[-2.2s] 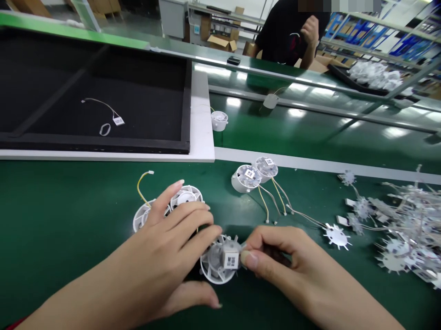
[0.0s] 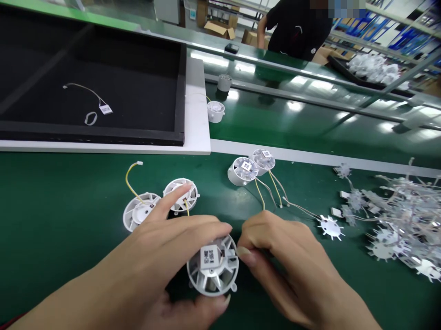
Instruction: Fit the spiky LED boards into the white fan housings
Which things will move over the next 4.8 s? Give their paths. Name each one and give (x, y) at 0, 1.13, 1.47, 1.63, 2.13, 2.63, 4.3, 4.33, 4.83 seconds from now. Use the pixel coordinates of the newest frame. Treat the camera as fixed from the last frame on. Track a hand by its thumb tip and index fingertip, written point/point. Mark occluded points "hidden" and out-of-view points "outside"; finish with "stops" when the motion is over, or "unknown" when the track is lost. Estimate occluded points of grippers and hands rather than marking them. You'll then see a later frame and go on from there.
white fan housing: (213, 266) (215, 247) (216, 246) (216, 246) (235, 195) stops
spiky LED board: (213, 260) (217, 247) (217, 246) (216, 247) (237, 192) stops
white fan housing: (181, 195) (181, 195) (181, 195) (181, 195) (181, 195) (200, 217) hidden hidden (201, 217)
spiky LED board: (331, 227) (331, 227) (331, 227) (331, 227) (331, 227) (331, 227) (322, 187) (317, 190) (223, 257)
left hand: (216, 269)/(230, 236) (210, 242)/(224, 237) (213, 243)/(228, 242) (212, 248)/(225, 240) (168, 196)/(184, 192) (194, 223)/(212, 215) unknown
right hand: (243, 244)/(242, 262) (242, 241)/(241, 256) (240, 242)/(237, 253) (222, 262)/(225, 237) (241, 205)/(239, 192) (210, 246)/(202, 239) (374, 173)/(363, 186) (371, 174)/(361, 188) (270, 239)/(267, 249)

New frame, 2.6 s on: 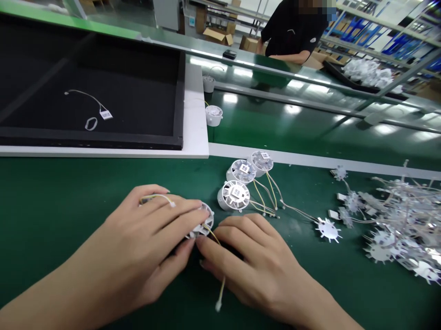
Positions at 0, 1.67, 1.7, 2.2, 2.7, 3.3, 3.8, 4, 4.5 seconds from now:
white fan housing: (198, 221) hidden hidden (198, 221) (198, 221) (198, 227) (198, 231) (198, 232) (199, 243)
spiky LED board: (328, 230) (323, 189) (318, 192) (213, 263) (210, 243) (210, 247) (211, 231) (206, 233) (201, 239)
right hand: (208, 250)/(200, 242) (365, 177)/(356, 190) (362, 178)/(353, 191) (264, 242)/(262, 252) (264, 244)/(253, 225) (217, 251)/(212, 237) (220, 245)/(222, 227) (215, 244)/(217, 226) (216, 239)/(208, 224)

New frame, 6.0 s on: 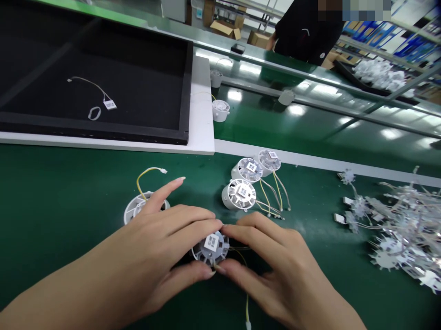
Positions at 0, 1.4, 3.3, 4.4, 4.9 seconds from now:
white fan housing: (209, 247) (209, 244) hidden (207, 236) (213, 235)
spiky LED board: (212, 246) (211, 243) (211, 245) (208, 234) (214, 232)
left hand: (219, 259)/(222, 235) (201, 248)/(225, 227) unknown
right hand: (218, 256)/(216, 240) (227, 256)/(220, 248) (257, 258)/(236, 258) (214, 253)/(216, 235) (208, 245)/(197, 239)

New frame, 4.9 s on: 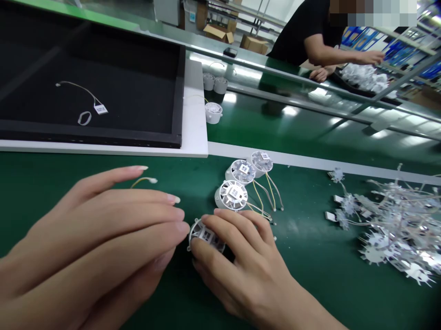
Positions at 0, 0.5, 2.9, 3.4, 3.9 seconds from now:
white fan housing: (232, 196) (234, 174) stops
spiky LED board: (234, 193) (235, 170) stops
white fan housing: (206, 238) (225, 197) stops
spiky LED board: (207, 236) (227, 193) stops
spiky LED board: (342, 219) (342, 219) (343, 219) (332, 183) (229, 270)
white fan housing with LED board: (240, 171) (245, 157) stops
right hand: (201, 249)/(190, 244) (226, 209)/(217, 202) (348, 211)/(351, 224) (349, 185)/(336, 190) (235, 277)/(223, 285)

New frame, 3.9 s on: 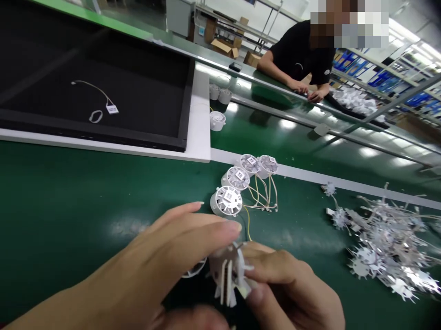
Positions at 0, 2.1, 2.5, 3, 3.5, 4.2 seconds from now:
spiky LED board: (229, 270) (224, 274) (215, 268) (211, 269) (208, 259) (210, 257)
left hand: (213, 296)/(228, 227) (206, 291)/(237, 243) (210, 274)/(237, 246) (211, 282)/(217, 249) (210, 264)/(215, 252) (210, 257)/(221, 243)
right hand: (235, 275)/(227, 277) (226, 294)/(233, 237) (230, 272)/(224, 237) (229, 264)/(218, 285) (209, 268)/(209, 276) (211, 272)/(212, 279)

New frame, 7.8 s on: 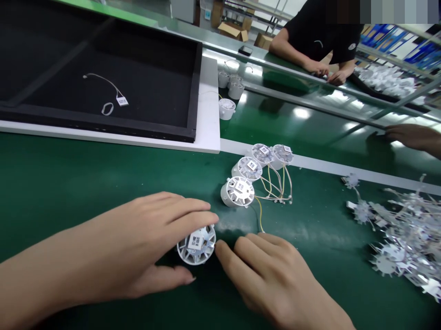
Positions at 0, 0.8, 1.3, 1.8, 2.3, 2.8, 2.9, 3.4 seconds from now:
white fan housing: (196, 243) (208, 255) (219, 239) (229, 228) (232, 225) (233, 226) (229, 229) (225, 245)
spiky LED board: (196, 241) (200, 241) (214, 249) hidden hidden hidden hidden (217, 242)
left hand: (185, 258)/(214, 230) (201, 281)/(224, 240) (205, 246)/(233, 242) (191, 247)/(234, 247) (206, 258)/(257, 257) (201, 261)/(248, 257) (200, 261)/(246, 261) (201, 259)/(242, 250)
right hand: (232, 252)/(216, 251) (248, 253)/(240, 252) (259, 239)/(242, 249) (252, 246)/(251, 262) (246, 238)/(253, 260) (247, 250)/(254, 275) (247, 247)/(255, 276) (252, 241)/(259, 263)

